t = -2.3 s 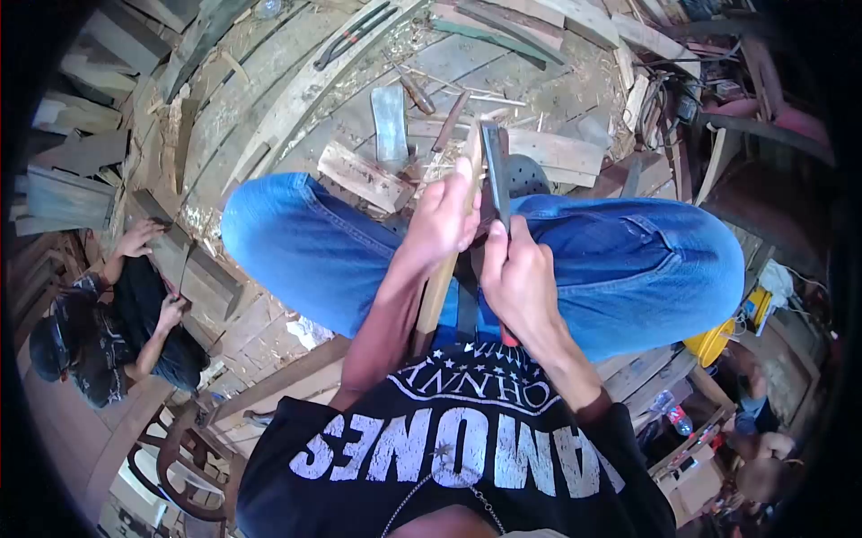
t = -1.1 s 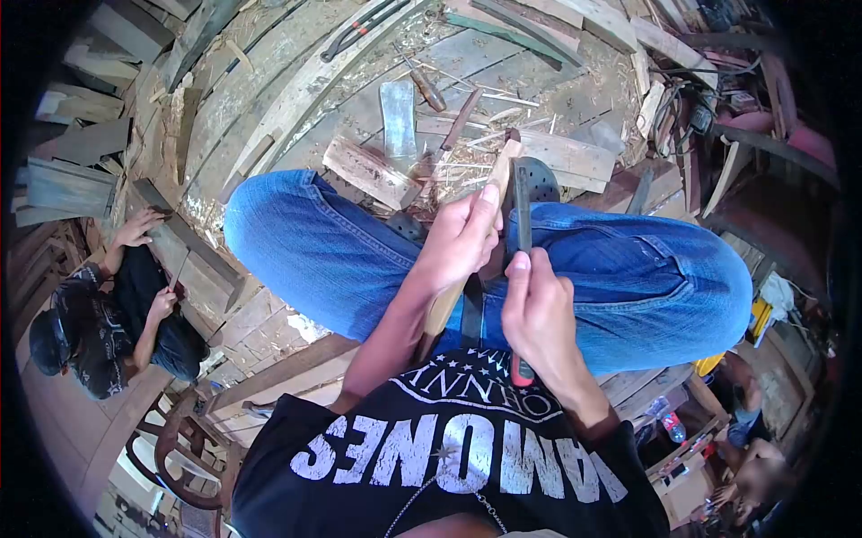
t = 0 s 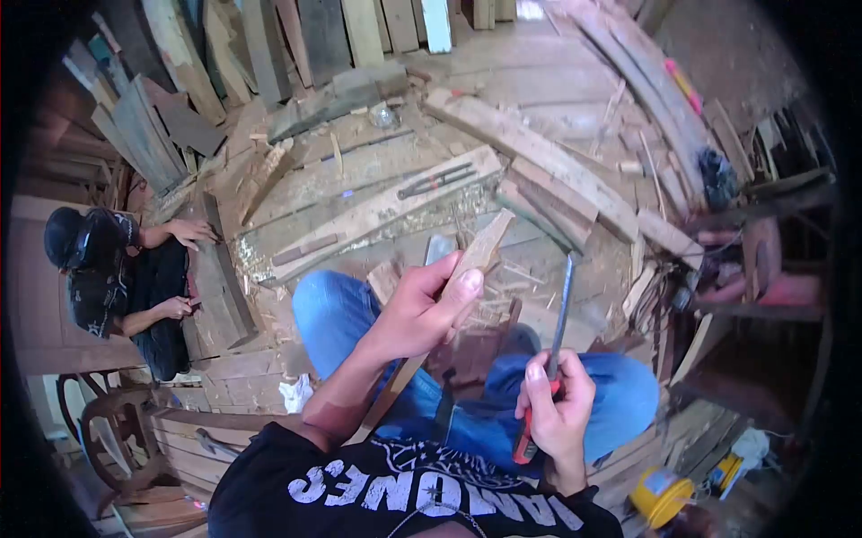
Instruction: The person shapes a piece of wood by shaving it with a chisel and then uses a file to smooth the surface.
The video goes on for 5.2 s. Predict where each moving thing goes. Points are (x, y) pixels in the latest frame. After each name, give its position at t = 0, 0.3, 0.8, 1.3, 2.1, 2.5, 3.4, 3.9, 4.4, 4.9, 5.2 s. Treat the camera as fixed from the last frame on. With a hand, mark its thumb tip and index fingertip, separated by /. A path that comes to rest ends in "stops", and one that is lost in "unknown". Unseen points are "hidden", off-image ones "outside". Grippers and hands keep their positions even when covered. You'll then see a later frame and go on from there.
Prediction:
long narrow wooden stick: (428, 336) (470, 333) (493, 349) (484, 354) (469, 337) (461, 347) (449, 354) (445, 375) (448, 369) (443, 376) (446, 385)
chisel with red and black handle: (552, 363) (608, 340) (616, 381) (603, 377) (564, 359) (520, 361) (498, 346) (523, 344) (488, 378) (491, 369) (527, 355)
left hand: (473, 269)/(479, 296) (547, 268)/(551, 254) (576, 292)/(570, 298) (553, 272)/(560, 305) (524, 247)/(531, 301) (500, 277)/(500, 317) (482, 278)/(486, 310) (480, 309)/(481, 342) (481, 303)/(484, 334) (490, 319)/(483, 347) (479, 323)/(477, 357)
right hand: (530, 366)/(532, 369) (583, 342)/(585, 346) (589, 383)/(585, 381) (580, 377)/(576, 375) (560, 361)/(552, 380) (516, 352)/(519, 368) (494, 331)/(497, 346) (525, 327)/(517, 347) (487, 363)/(488, 381) (500, 344)/(501, 362) (527, 334)/(521, 352)

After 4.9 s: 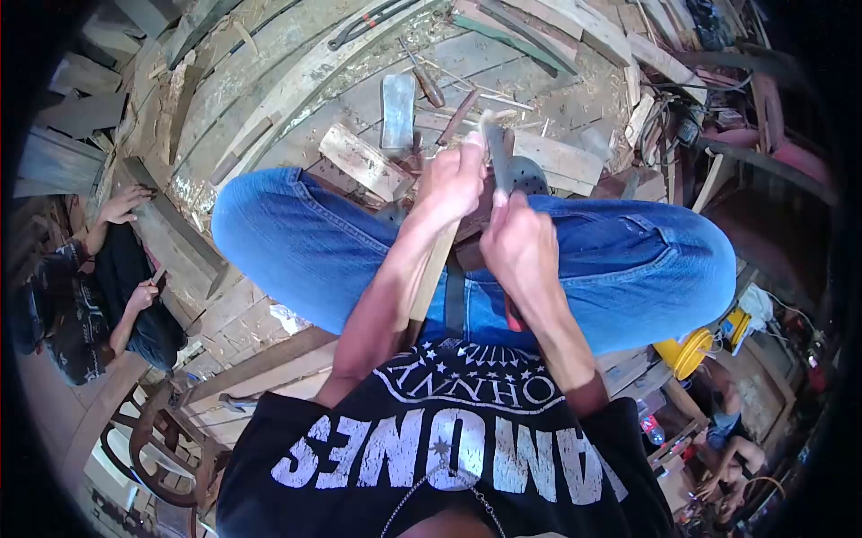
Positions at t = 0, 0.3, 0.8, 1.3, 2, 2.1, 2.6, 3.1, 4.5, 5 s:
long narrow wooden stick: (443, 242) (451, 254) (449, 236) (446, 234) (456, 252) (460, 240) (457, 232) (454, 232) (453, 239) (463, 250)
chisel with red and black handle: (508, 219) (557, 193) (518, 240) (504, 225) (566, 201) (573, 200) (516, 235) (522, 240) (508, 227) (584, 187)
left hand: (490, 151)/(486, 192) (477, 159)/(484, 206) (468, 135)/(483, 186) (463, 130)/(477, 175) (483, 153)/(492, 201) (480, 147)/(492, 195) (475, 133)/(490, 181) (476, 132)/(489, 182) (484, 137)/(491, 181) (497, 169)/(499, 214)
right hand: (513, 182)/(518, 207) (554, 163)/(547, 190) (513, 227)/(516, 252) (495, 209)/(502, 231) (557, 165)/(543, 185) (546, 195)/(558, 175) (510, 258)/(513, 229) (520, 252)/(526, 228) (507, 227)/(517, 197) (586, 176)/(589, 154)

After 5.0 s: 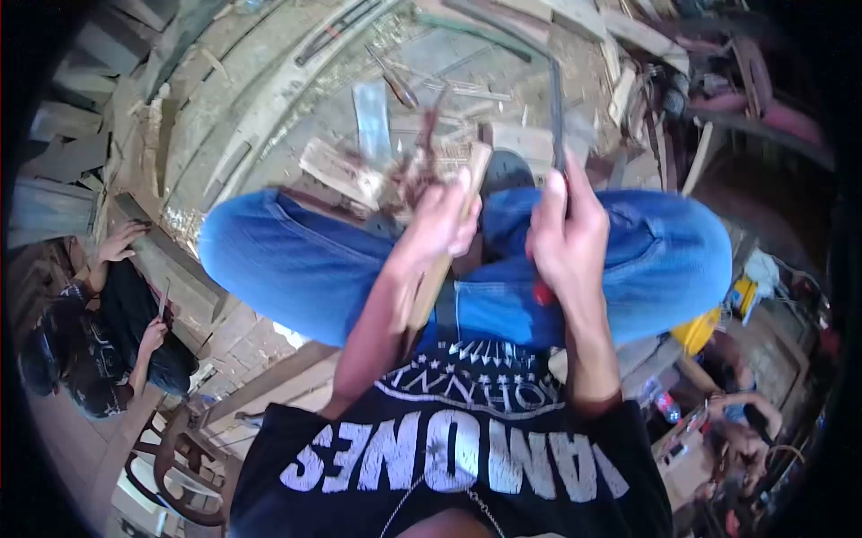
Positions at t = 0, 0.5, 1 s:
long narrow wooden stick: (440, 258) (430, 242) (433, 239)
chisel with red and black handle: (558, 182) (498, 243) (507, 244)
left hand: (466, 172)/(475, 217) (440, 139)/(460, 188) (446, 135)/(465, 181)
right hand: (558, 171)/(561, 146) (494, 260)/(499, 242) (499, 254)/(508, 237)

